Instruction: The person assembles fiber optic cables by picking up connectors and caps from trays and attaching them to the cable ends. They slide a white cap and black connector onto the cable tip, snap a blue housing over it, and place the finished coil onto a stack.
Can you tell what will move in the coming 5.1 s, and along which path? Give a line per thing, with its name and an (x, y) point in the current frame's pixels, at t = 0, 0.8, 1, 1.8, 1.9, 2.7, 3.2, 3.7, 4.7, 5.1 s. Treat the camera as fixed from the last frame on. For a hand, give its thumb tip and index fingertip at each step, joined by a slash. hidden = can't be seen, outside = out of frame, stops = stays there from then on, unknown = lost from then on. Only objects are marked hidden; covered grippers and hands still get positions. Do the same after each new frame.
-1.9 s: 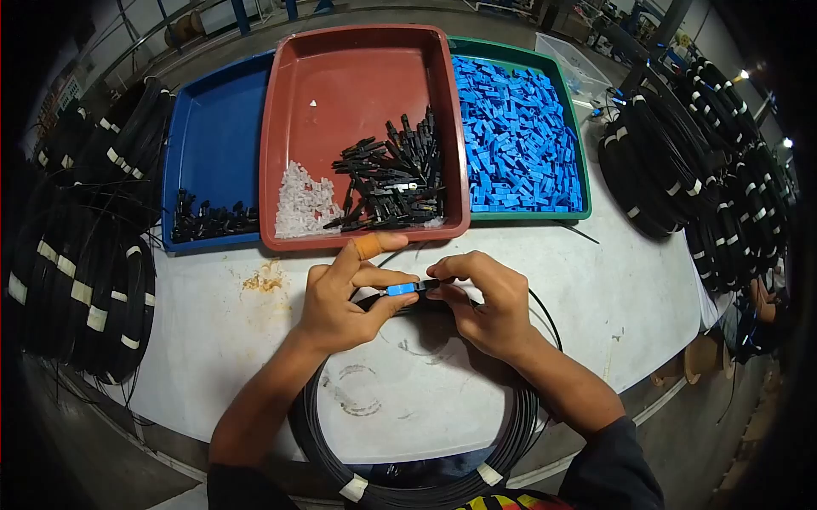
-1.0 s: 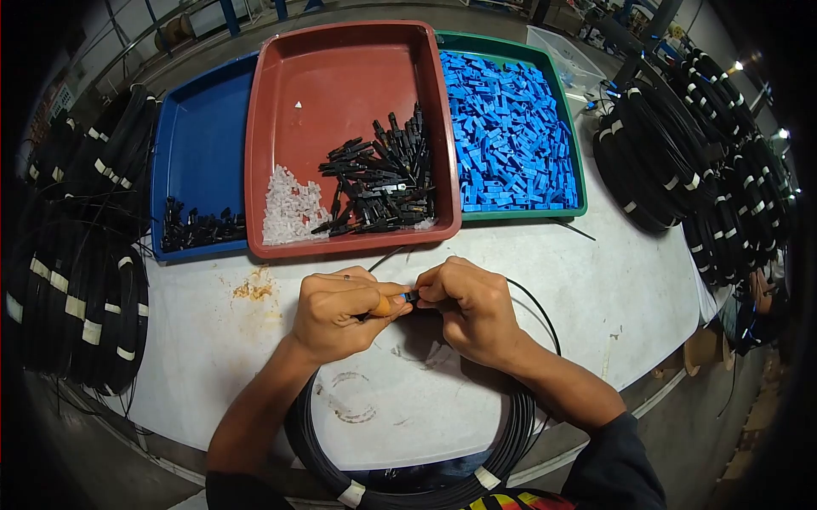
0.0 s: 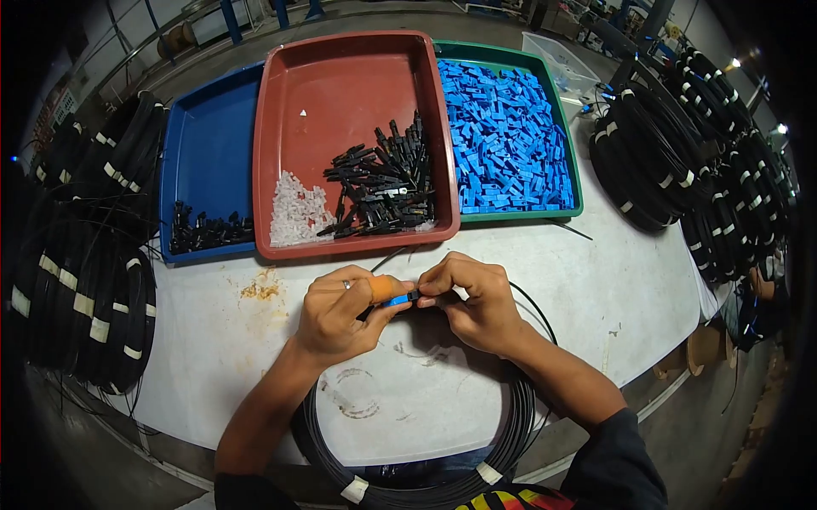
coiled black fiber cable: (414, 398) (410, 407) (406, 410) (290, 497) outside (428, 451) (428, 438) (439, 418) (373, 422) (375, 411)
blue connector housing: (398, 300) (376, 293) (383, 292) (387, 297) (500, 393) hidden hidden (571, 271) stops
left hand: (404, 303)/(392, 286) (301, 502)/(284, 464) outside/(314, 463) outside unknown
right hand: (429, 296)/(431, 291) (422, 337)/(424, 280) (419, 333)/(426, 285) (440, 415)/(442, 344) (459, 406)/(444, 340) (518, 390)/(527, 342) (602, 401)/(597, 339) (624, 278)/(621, 279) (348, 270)/(350, 263) (338, 315)/(344, 296)

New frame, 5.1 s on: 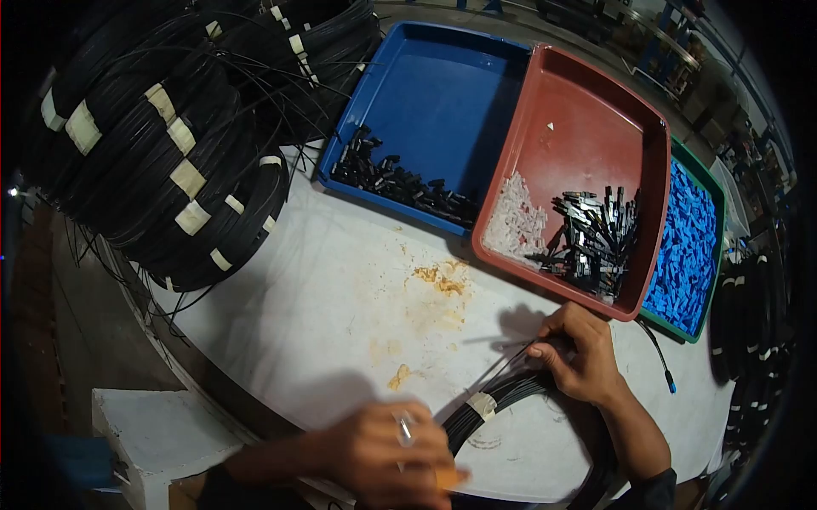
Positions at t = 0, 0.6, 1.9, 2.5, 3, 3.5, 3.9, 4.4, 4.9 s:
coiled black fiber cable: (521, 453) (513, 431) (529, 454) (554, 467) (529, 452) (518, 441) stops
small black boot cap: hidden hidden (437, 181) (615, 328) (580, 322) hidden hidden hidden hidden
left hand: (450, 499)/(472, 484) (367, 165)/(378, 157) (459, 190)/(457, 175) (611, 335)/(620, 313) (581, 329)/(588, 320) (370, 145)/(385, 140) (417, 174)/(433, 171) (428, 177)/(434, 165) (422, 177)/(430, 175)
right hand: (529, 352)/(544, 337) (533, 360)/(552, 348) (538, 334)/(548, 321) (645, 346)/(649, 345) (626, 347)/(632, 349) (605, 352)/(604, 345) stops

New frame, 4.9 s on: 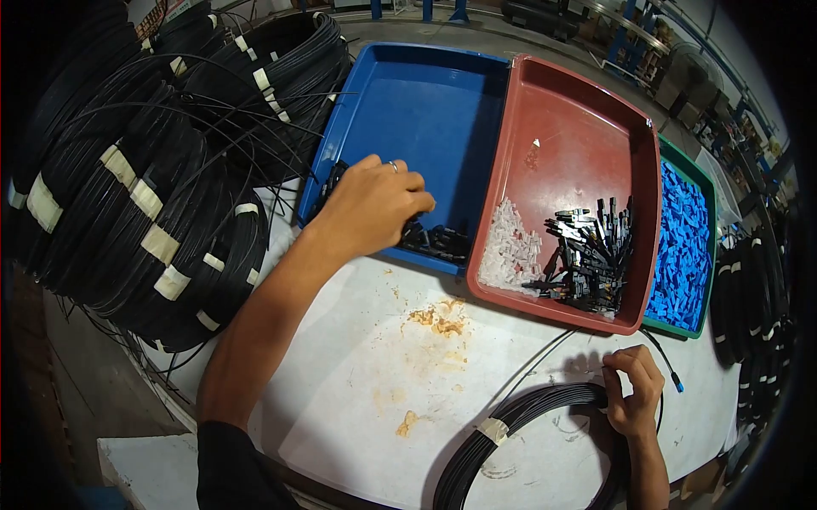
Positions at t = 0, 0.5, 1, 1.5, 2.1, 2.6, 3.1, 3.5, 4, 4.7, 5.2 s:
coiled black fiber cable: (531, 464) (531, 463) (532, 464) (532, 464) (539, 468) (560, 483) (584, 480) (584, 479) (583, 479) (572, 478) (573, 479)
small black boot cap: hidden hidden hidden hidden (450, 212) (611, 334) (616, 361) (616, 365) (614, 364) (613, 371) (620, 376)
left hand: (407, 214)/(416, 211) (427, 234)/(440, 223) (421, 232)/(447, 212) (422, 228)/(444, 212) (452, 220)/(460, 197) (610, 344)/(616, 314) (608, 368)/(618, 343) (601, 372)/(617, 351) (607, 370)/(614, 350) (602, 376)/(611, 362) (606, 377)/(613, 365)

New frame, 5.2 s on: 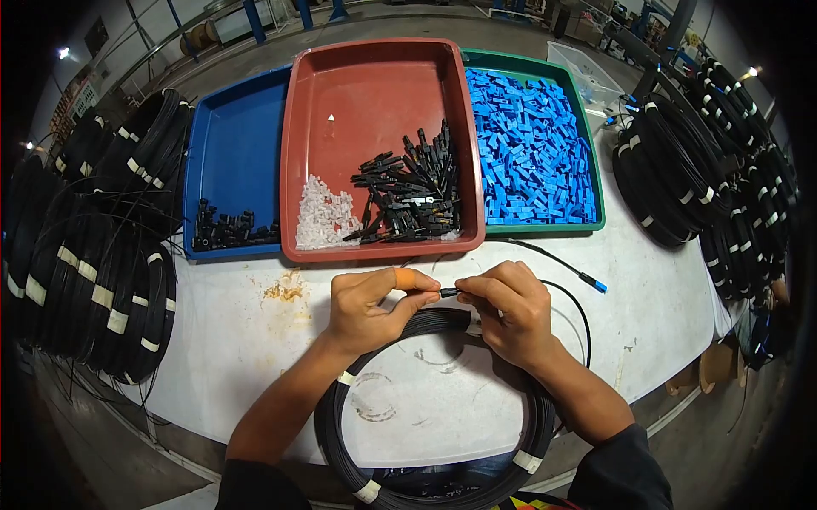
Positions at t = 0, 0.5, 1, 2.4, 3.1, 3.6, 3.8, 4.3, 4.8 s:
coiled black fiber cable: (434, 412) (430, 415) (432, 408) (427, 389) (432, 390) (433, 388) (433, 386) (436, 413) (439, 420)
black connector body: hidden hidden hidden hidden hidden hidden (410, 143) (402, 209) (460, 263)
left hand: (433, 297)/(427, 283) (426, 297)/(416, 288) (370, 209)/(368, 200) (368, 218)/(371, 204) (380, 158)/(385, 141) (401, 145)/(413, 138) (397, 146)/(408, 138) (419, 228)/(430, 192) (460, 266)/(441, 223)

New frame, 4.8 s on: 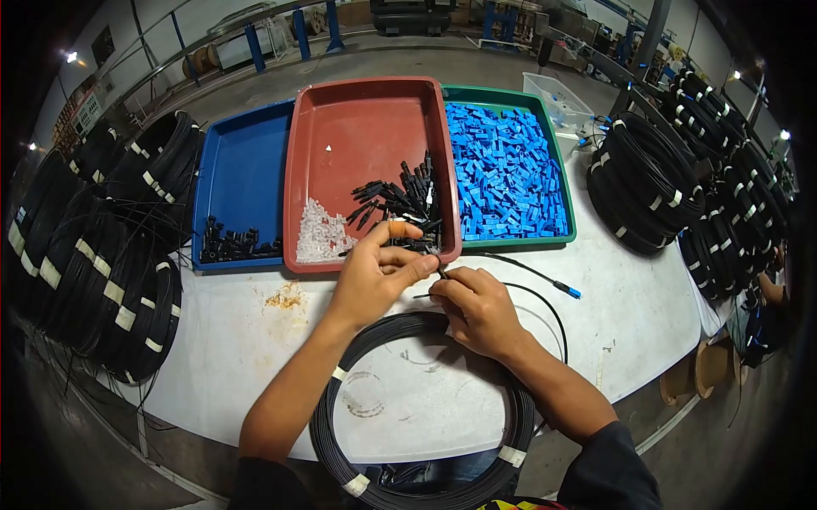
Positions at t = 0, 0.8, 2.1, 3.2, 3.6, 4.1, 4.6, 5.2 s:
small black boot cap: hidden hidden hidden hidden hidden hidden (461, 282) (445, 288)
black connector body: (437, 268) (418, 257) (424, 276) (422, 280) (417, 282) (413, 285) stops
left hand: (435, 269)/(420, 235) (417, 262)/(423, 239) (401, 276)/(421, 254) (424, 284)/(417, 263) (430, 290)/(415, 260) (426, 291)/(413, 283) (424, 293)/(413, 290) (428, 296)/(426, 283)
right hand: (443, 305)/(436, 295) (438, 311)/(434, 299) (447, 283)/(450, 278) (448, 286)/(448, 281) (450, 287)/(447, 278) (456, 293)/(446, 276) (465, 282)/(467, 268) (456, 300)/(452, 290)

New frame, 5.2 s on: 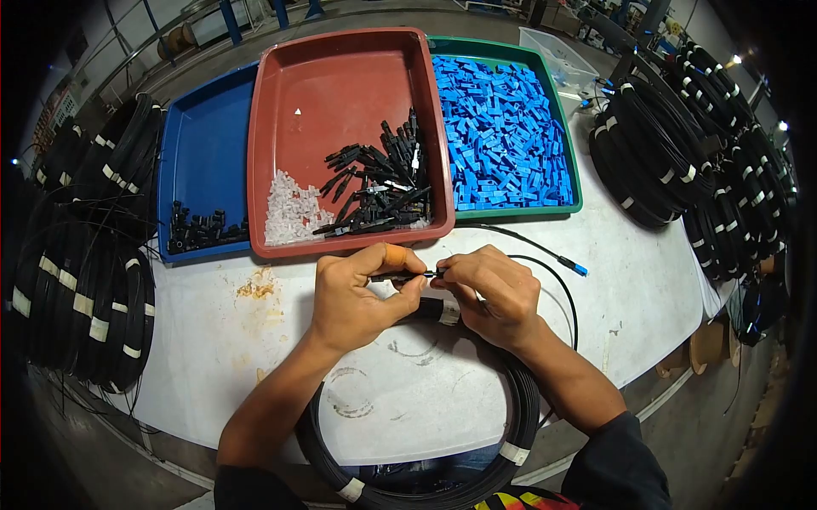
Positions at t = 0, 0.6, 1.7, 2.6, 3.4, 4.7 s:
small black boot cap: (438, 273) (434, 275) (434, 277) (435, 274) (445, 240) (420, 294)
black connector body: (402, 275) (402, 280) (405, 281) (403, 277) (415, 242) (402, 295)
left hand: (417, 282)/(414, 267) (425, 287)/(424, 260) (421, 283)/(419, 275) (423, 282)/(420, 268) (381, 339)/(367, 282) (398, 308)/(396, 292)
right hand: (451, 285)/(447, 276) (456, 297)/(444, 276) (439, 279)/(437, 271) (452, 282)/(446, 269) (445, 248)/(441, 228) (433, 298)/(429, 285)

